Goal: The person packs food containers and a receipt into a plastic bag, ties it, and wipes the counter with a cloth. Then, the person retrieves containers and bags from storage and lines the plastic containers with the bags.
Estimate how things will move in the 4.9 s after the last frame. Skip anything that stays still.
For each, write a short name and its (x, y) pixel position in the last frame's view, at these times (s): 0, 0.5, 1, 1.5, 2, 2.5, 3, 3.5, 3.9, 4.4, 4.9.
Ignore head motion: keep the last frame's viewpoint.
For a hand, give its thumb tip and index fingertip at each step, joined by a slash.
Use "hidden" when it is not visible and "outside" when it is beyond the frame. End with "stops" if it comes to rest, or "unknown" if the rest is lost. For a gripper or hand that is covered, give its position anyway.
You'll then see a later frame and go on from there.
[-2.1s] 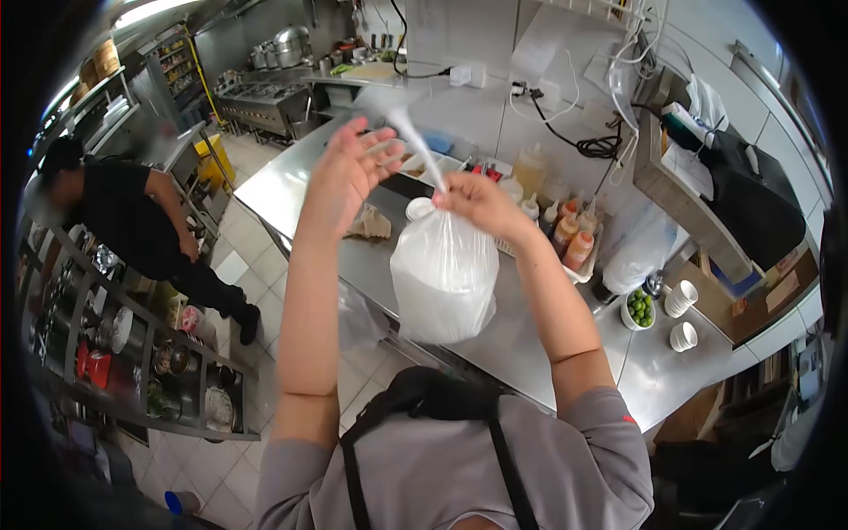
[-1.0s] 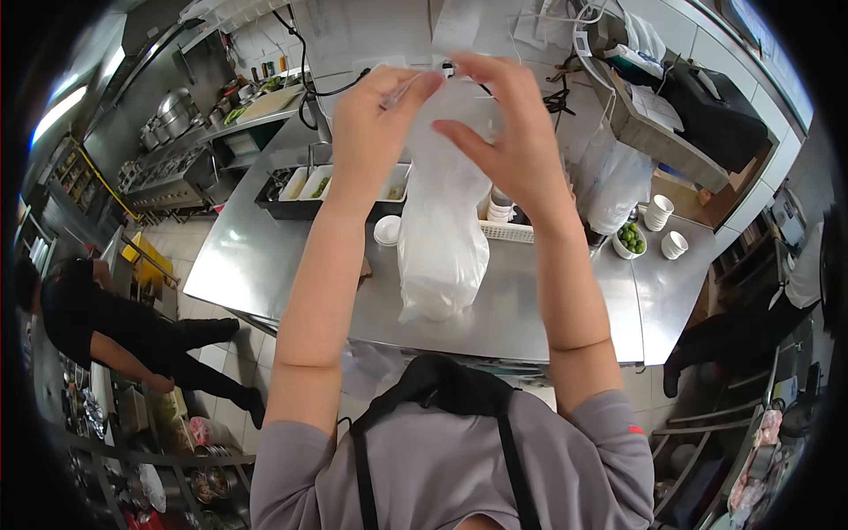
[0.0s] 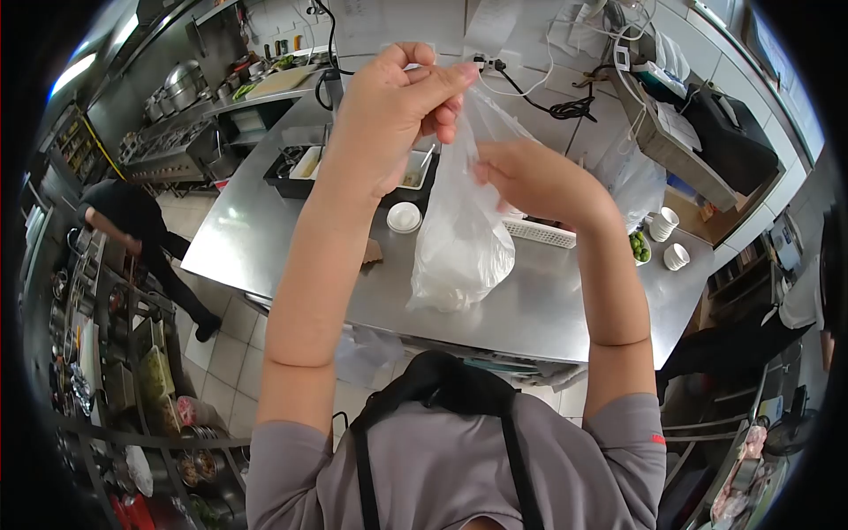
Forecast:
clear plastic bag of lids: (462, 225) (462, 228) (511, 226) (556, 239) (566, 255) (591, 269) stops
thick stack of round plastic lids: hidden hidden hidden hidden (588, 226) (474, 281) (445, 261) (438, 243) stops
thin stack of round plastic lids: hidden hidden hidden hidden hidden hidden hidden (422, 281) (399, 291) (404, 276) (387, 284)
left hand: (478, 67)/(449, 72) (482, 54)/(448, 51) (527, 285)/(508, 221) (529, 297)/(484, 237) (554, 298)/(532, 237) (439, 272)/(452, 263) (416, 279)/(409, 265) (415, 281)/(412, 266) (388, 286)/(387, 271) (392, 277)/(393, 265) (381, 258)/(379, 271)
right hand: (492, 170)/(487, 171) (476, 157)/(452, 145) (486, 255)/(467, 229) (543, 250)/(529, 217) (610, 237)/(606, 188) (503, 265)/(511, 228) (475, 249)/(475, 235) (446, 254)/(441, 241) (413, 266)/(413, 252) (419, 259)/(416, 244) (394, 271)/(391, 254)

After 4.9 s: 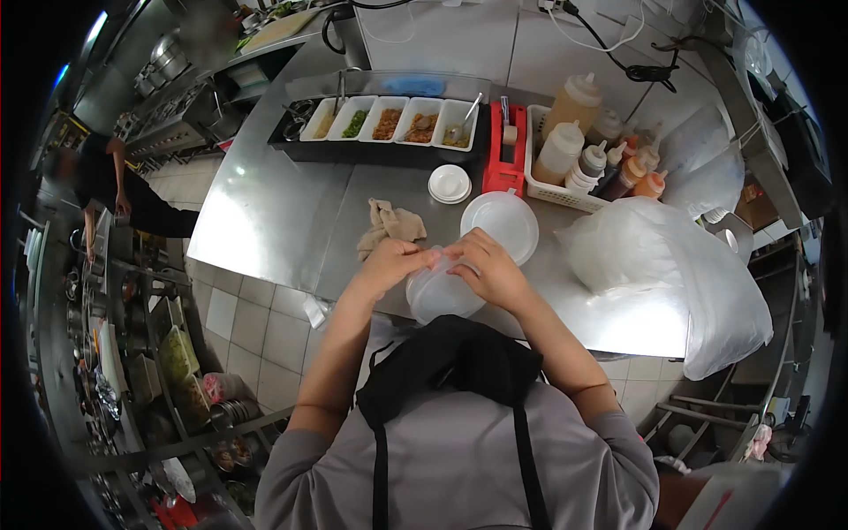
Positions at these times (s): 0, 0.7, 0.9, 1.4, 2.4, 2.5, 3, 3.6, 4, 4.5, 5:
thin stack of round plastic lids: (444, 288) (427, 274) (428, 275) (432, 276) (427, 277) (426, 277) (424, 277) (391, 269) (394, 278) (386, 284) (446, 279)
left hand: (435, 254)/(431, 266) (418, 240)/(415, 258) (419, 243)/(416, 258) (420, 250)/(418, 257) (409, 251)/(413, 257) (409, 250)/(413, 257) (409, 248)/(408, 259) (380, 240)/(381, 249) (384, 245)/(388, 256) (376, 252)/(384, 258) (435, 252)/(440, 259)
right hand: (454, 271)/(450, 252) (434, 260)/(434, 239) (434, 261)/(435, 238) (435, 260)/(435, 237) (431, 263)/(429, 244) (429, 263)/(427, 244) (427, 265)/(427, 246) (399, 251)/(391, 235) (405, 265)/(388, 253) (398, 270)/(380, 257) (458, 264)/(449, 250)

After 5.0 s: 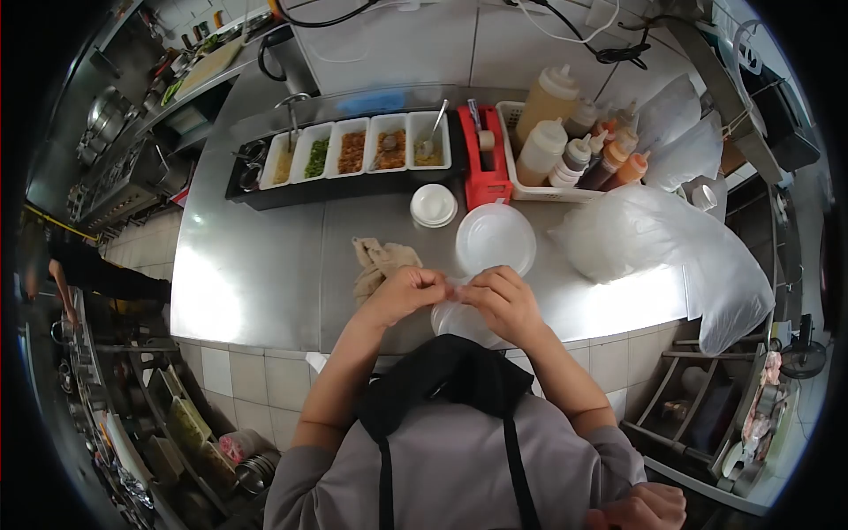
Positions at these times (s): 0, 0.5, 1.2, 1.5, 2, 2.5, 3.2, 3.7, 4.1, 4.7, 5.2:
thin stack of round plastic lids: (466, 318) (504, 238) (503, 229) (527, 277) (629, 324) (689, 352) (661, 349) (676, 386) (689, 378) (695, 372) (681, 398)
left hand: (446, 292)/(452, 296) (458, 211)/(458, 213) (469, 202)/(462, 193) (523, 237)/(520, 227) (626, 279)/(624, 272) (690, 315)/(691, 309) (640, 364)/(637, 358) (667, 402)/(667, 405) (681, 399)/(682, 402) (694, 396)/(687, 391) (688, 394)/(680, 395)
right hand: (474, 300)/(466, 291) (578, 305)/(578, 295) (622, 340)/(618, 340) (609, 299)/(603, 299) (656, 301)/(648, 290) (676, 338)/(659, 313) (665, 342)/(659, 327) (677, 371)/(675, 361) (689, 364)/(689, 354) (692, 368)/(684, 359) (691, 390)/(684, 385)

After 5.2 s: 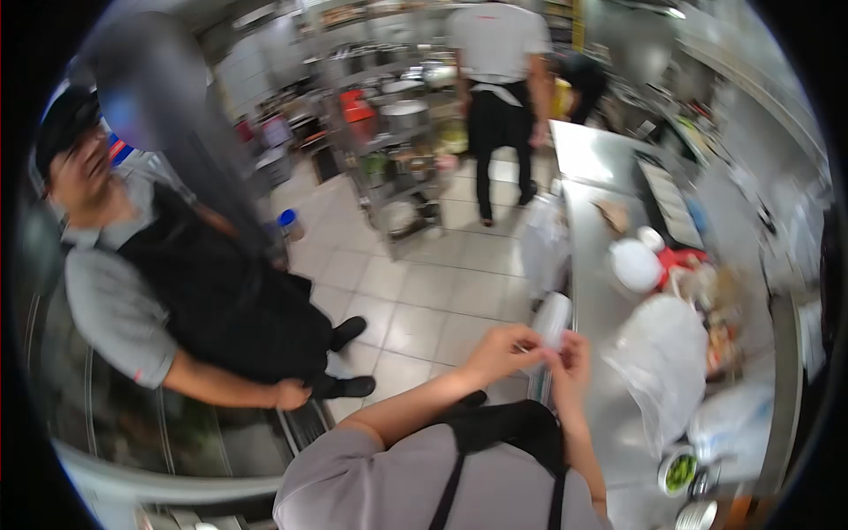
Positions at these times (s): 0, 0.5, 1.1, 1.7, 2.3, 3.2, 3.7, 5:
thin stack of round plastic lids: (550, 325) (532, 318) (531, 309) (564, 275) (594, 253) (590, 171) (601, 163) (624, 192)
round translucent plastic lid: hidden hidden (508, 293) (484, 213) (585, 163) (593, 176) stops
left hand: (541, 352)/(541, 346) (521, 345)/(518, 339) (503, 316)/(496, 306) (466, 204)/(462, 196) (580, 164)/(583, 161) (593, 155)/(599, 162) (603, 154)/(602, 159) (633, 181)/(634, 188)
right hand: (547, 351)/(560, 334) (527, 339)/(532, 324) (531, 323)/(540, 318) (605, 272)/(598, 269) (621, 255)/(621, 256) (606, 166)/(609, 164) (620, 162)/(622, 158) (639, 190)/(642, 187)

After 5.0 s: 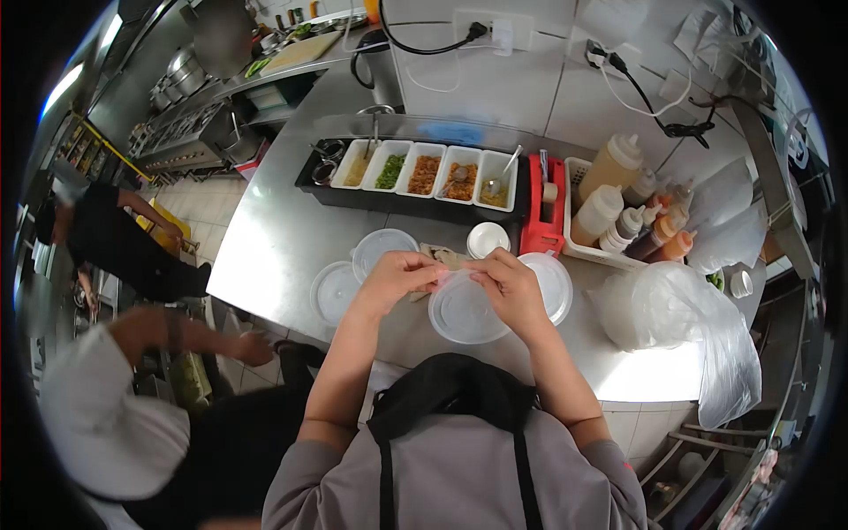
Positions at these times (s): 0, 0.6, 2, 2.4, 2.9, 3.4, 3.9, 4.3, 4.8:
thin stack of round plastic lids: (468, 307) (467, 298) (364, 317) (348, 300) (326, 261) (300, 273) (284, 277) stops
round translucent plastic lid: (338, 291) (338, 291) (338, 291) (327, 296) (323, 321) (288, 313) (306, 322) (333, 336) (335, 335)
left hand: (438, 269)/(442, 269) (440, 277)/(441, 272) (322, 315)/(329, 317) (309, 307)/(305, 311) (293, 332)/(292, 335) (266, 336)/(270, 331) (285, 310)/(272, 299) (297, 298)/(295, 290) (296, 299)/(298, 294)
right hand: (477, 277)/(472, 266) (474, 274)/(468, 263) (377, 252)/(388, 243) (363, 267)/(365, 266) (350, 235)/(354, 234) (320, 267)/(310, 244) (303, 304)/(302, 294) (311, 299)/(309, 289) (313, 295)/(311, 288)

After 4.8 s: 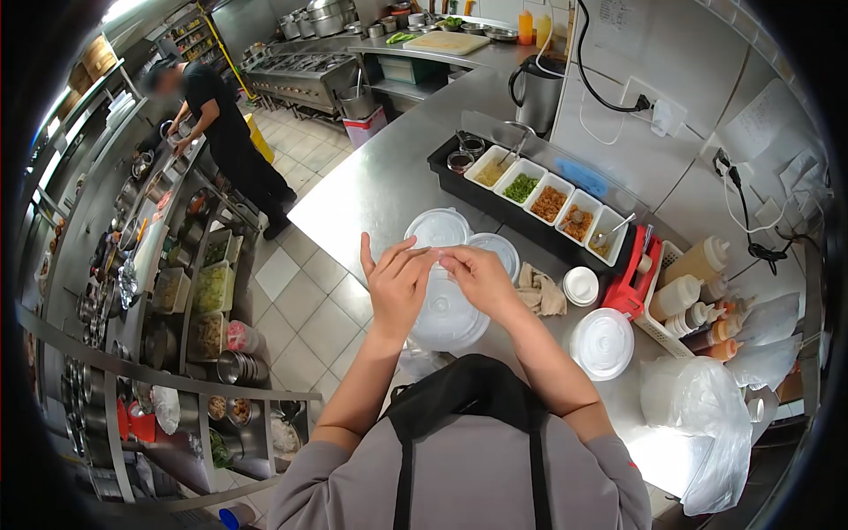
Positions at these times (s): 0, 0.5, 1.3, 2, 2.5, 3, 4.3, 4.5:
round translucent plastic lid: (448, 307) (451, 285) (288, 261) (448, 234) (451, 227) stops
round translucent plastic lid: (492, 258) (492, 258) (492, 258) (488, 268) (516, 269) (519, 279) (505, 320) (494, 336)
left hand: (428, 259)/(434, 255) (427, 267)/(428, 264) (260, 273)/(261, 273) (457, 263)/(443, 245) (463, 249)/(460, 244) (468, 262)/(475, 265) (474, 293)/(471, 301) (460, 315)/(460, 324)
right hand: (443, 263)/(440, 256) (447, 268)/(442, 260) (482, 210)/(481, 201) (513, 254)/(517, 241) (542, 250)/(544, 243) (536, 252)/(535, 240) (492, 297)/(485, 283) (477, 322)/(478, 314)

